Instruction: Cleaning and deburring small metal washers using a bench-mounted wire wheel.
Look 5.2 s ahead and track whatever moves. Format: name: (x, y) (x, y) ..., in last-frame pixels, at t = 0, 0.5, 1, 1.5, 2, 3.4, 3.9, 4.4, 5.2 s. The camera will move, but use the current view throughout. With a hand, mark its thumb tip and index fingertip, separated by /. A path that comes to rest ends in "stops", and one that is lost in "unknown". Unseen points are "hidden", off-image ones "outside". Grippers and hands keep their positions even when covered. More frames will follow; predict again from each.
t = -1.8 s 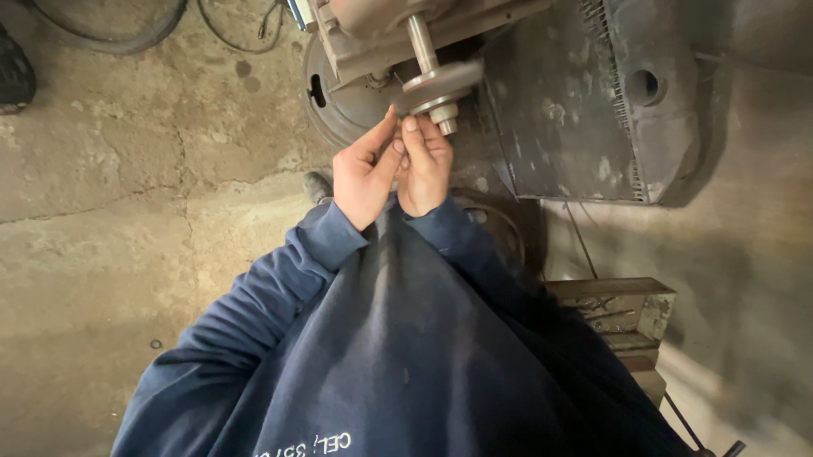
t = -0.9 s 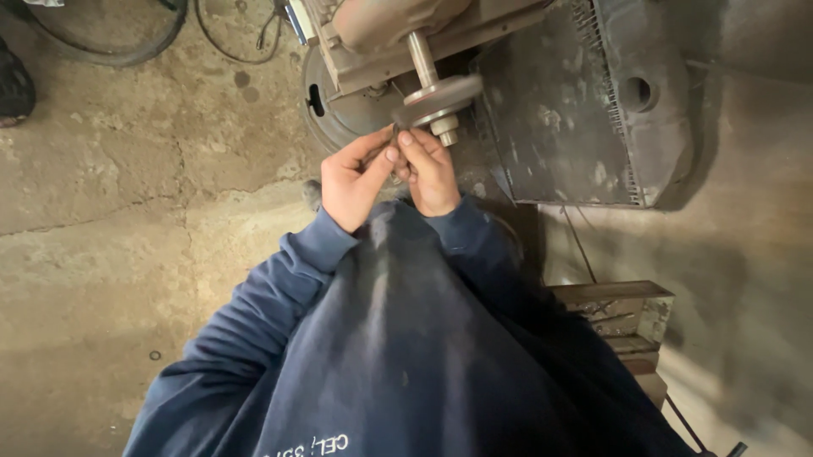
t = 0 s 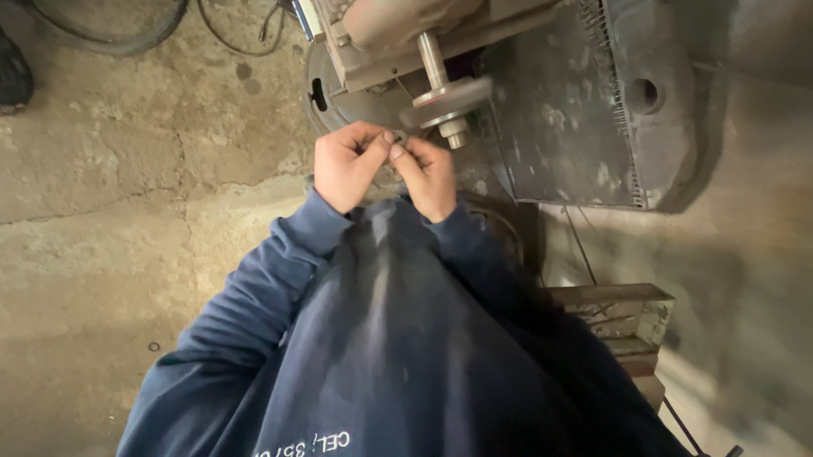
left hand: (385, 133)/(389, 135) (401, 161)/(400, 127) (397, 146)/(396, 119) (385, 139)/(384, 140) (398, 140)/(401, 123) (402, 135)/(408, 129) (405, 153)/(404, 140) (401, 153)/(409, 132) (402, 151)/(403, 123)
right hand: (394, 148)/(388, 152) (416, 133)/(402, 126) (416, 133)/(404, 134) (402, 141)/(394, 142) (416, 131)/(405, 123) (418, 131)/(405, 125) (409, 152)/(409, 141) (414, 144)/(405, 144) (421, 133)/(412, 131)

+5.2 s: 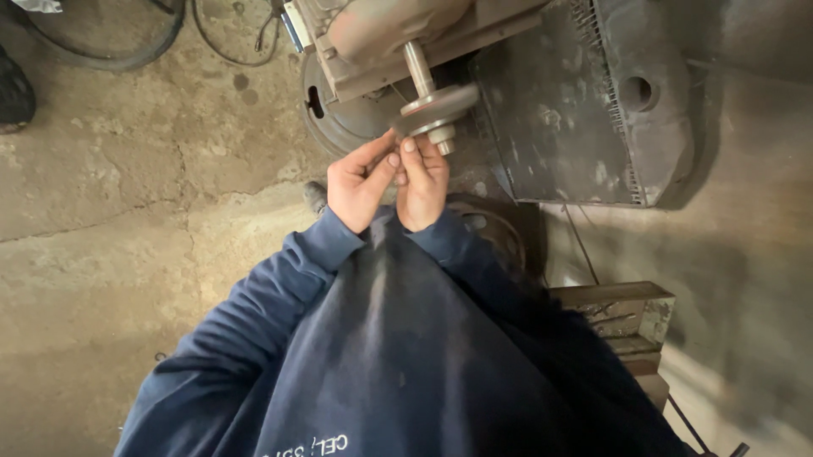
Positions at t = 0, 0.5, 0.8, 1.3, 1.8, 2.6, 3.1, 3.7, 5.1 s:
left hand: (392, 160)/(392, 132) (378, 150)/(381, 153) (394, 167)/(389, 132) (393, 147)/(396, 125) (379, 145)/(384, 149) (391, 141)/(397, 132) (379, 148)/(384, 151) (390, 137)/(394, 136) (385, 137)/(390, 134)
right hand: (410, 141)/(400, 140) (396, 152)/(390, 164) (409, 140)/(397, 132) (409, 142)/(397, 140) (398, 149)/(385, 151) (410, 140)/(394, 135) (398, 150)/(389, 158) (407, 139)/(395, 135) (404, 140)/(393, 135)

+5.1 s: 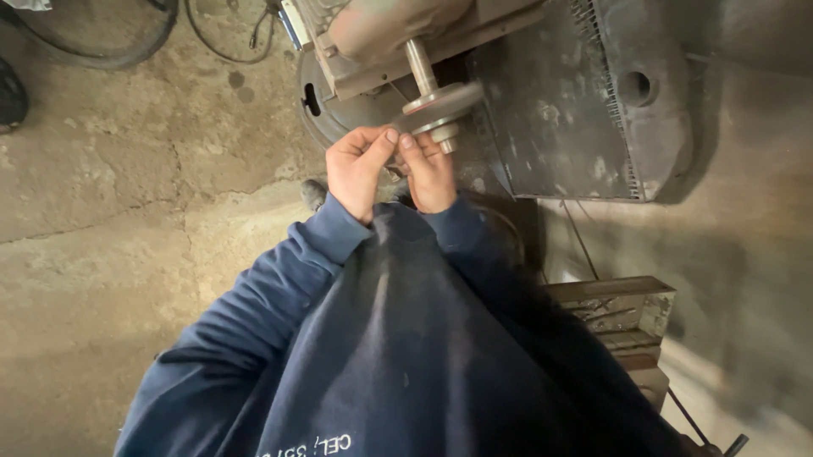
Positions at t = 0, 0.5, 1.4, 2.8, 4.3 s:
small metal washer: (399, 131) (388, 139) (395, 133) (50, 346) outside
left hand: (388, 136)/(393, 133) (377, 138)/(380, 145) (382, 136)/(389, 134) (68, 350)/(50, 316) outside
right hand: (407, 139)/(395, 134) (391, 148)/(381, 147) (407, 139)/(394, 140) (57, 337)/(8, 347) outside

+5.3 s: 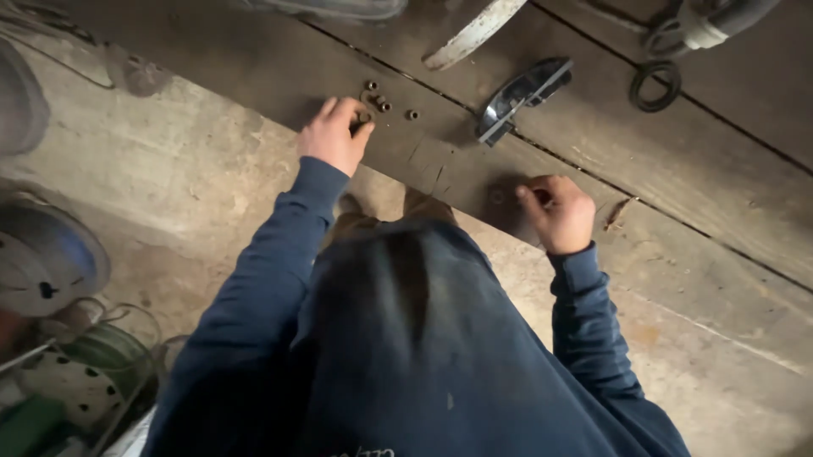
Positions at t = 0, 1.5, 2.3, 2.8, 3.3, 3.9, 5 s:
small metal washer: (363, 118) outside outside outside outside outside outside
left hand: (370, 120)/(357, 107) outside outside outside outside outside outside
right hand: (522, 187)/(533, 185) outside outside outside outside outside outside

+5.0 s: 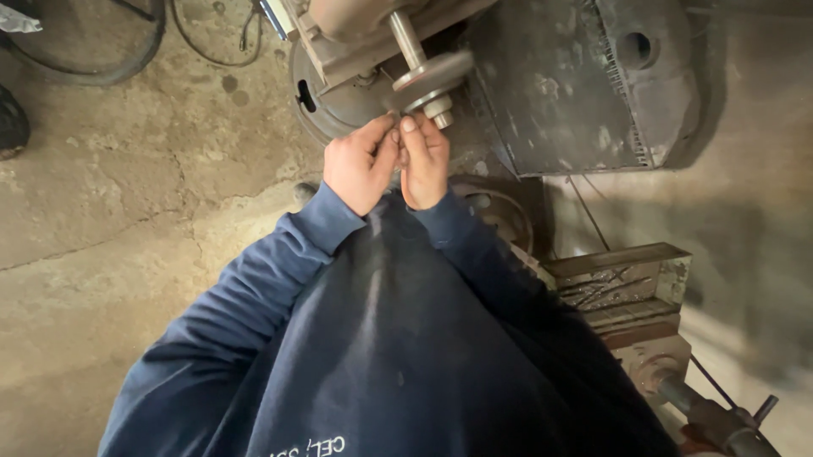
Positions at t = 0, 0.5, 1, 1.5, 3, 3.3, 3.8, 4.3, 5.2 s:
small metal washer: (398, 121) (395, 119) (378, 129) (385, 119) (384, 123) (390, 120) (391, 117) (378, 126) (391, 117)
left hand: (394, 136)/(396, 120) (391, 130)/(395, 117) (368, 135)/(375, 132) (379, 129)/(379, 116) (376, 136)/(381, 126) (385, 133)/(384, 109) (385, 126)/(388, 111) (369, 122)/(370, 122) (386, 128)/(387, 121)
right hand: (408, 122)/(399, 128) (406, 119)/(398, 133) (382, 135)/(383, 147) (394, 126)/(385, 131) (391, 127)/(376, 130) (399, 119)/(387, 120) (401, 120)/(391, 128) (387, 134)/(386, 135) (399, 120)/(394, 129)

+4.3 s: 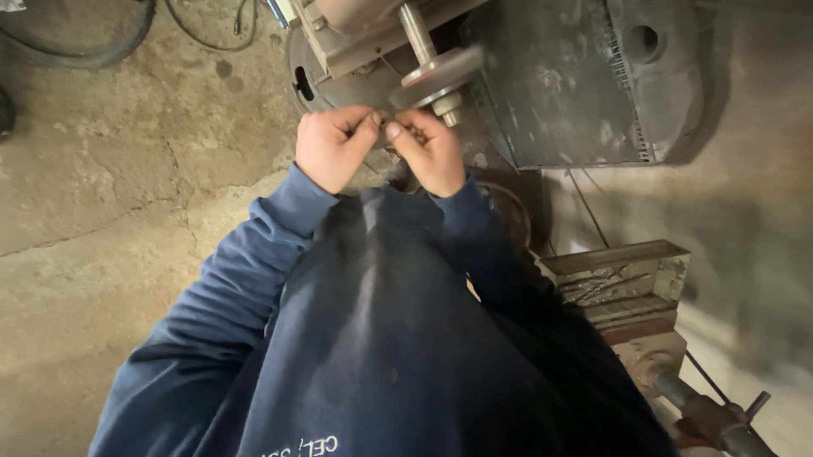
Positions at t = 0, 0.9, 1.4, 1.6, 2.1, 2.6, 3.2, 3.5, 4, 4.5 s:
small metal washer: (384, 121) (397, 112) (400, 106) (390, 105) (406, 114) (403, 137) (399, 113) (407, 110) (398, 106) (399, 114)
left hand: (376, 117)/(377, 117) (393, 124)/(394, 117) (395, 114)/(399, 111) (387, 119)/(391, 103) (397, 120)/(402, 116) (386, 141)/(392, 131) (392, 125)/(395, 112) (399, 115)/(400, 111) (393, 116)/(393, 109) (389, 119)/(396, 119)
right hand: (393, 129)/(391, 129) (406, 115)/(400, 124) (411, 113)/(401, 123) (402, 113)/(393, 122) (415, 123)/(404, 126) (427, 137)/(409, 146) (408, 119)/(399, 126) (414, 112)/(402, 113) (407, 113)/(400, 121) (412, 121)/(404, 120)

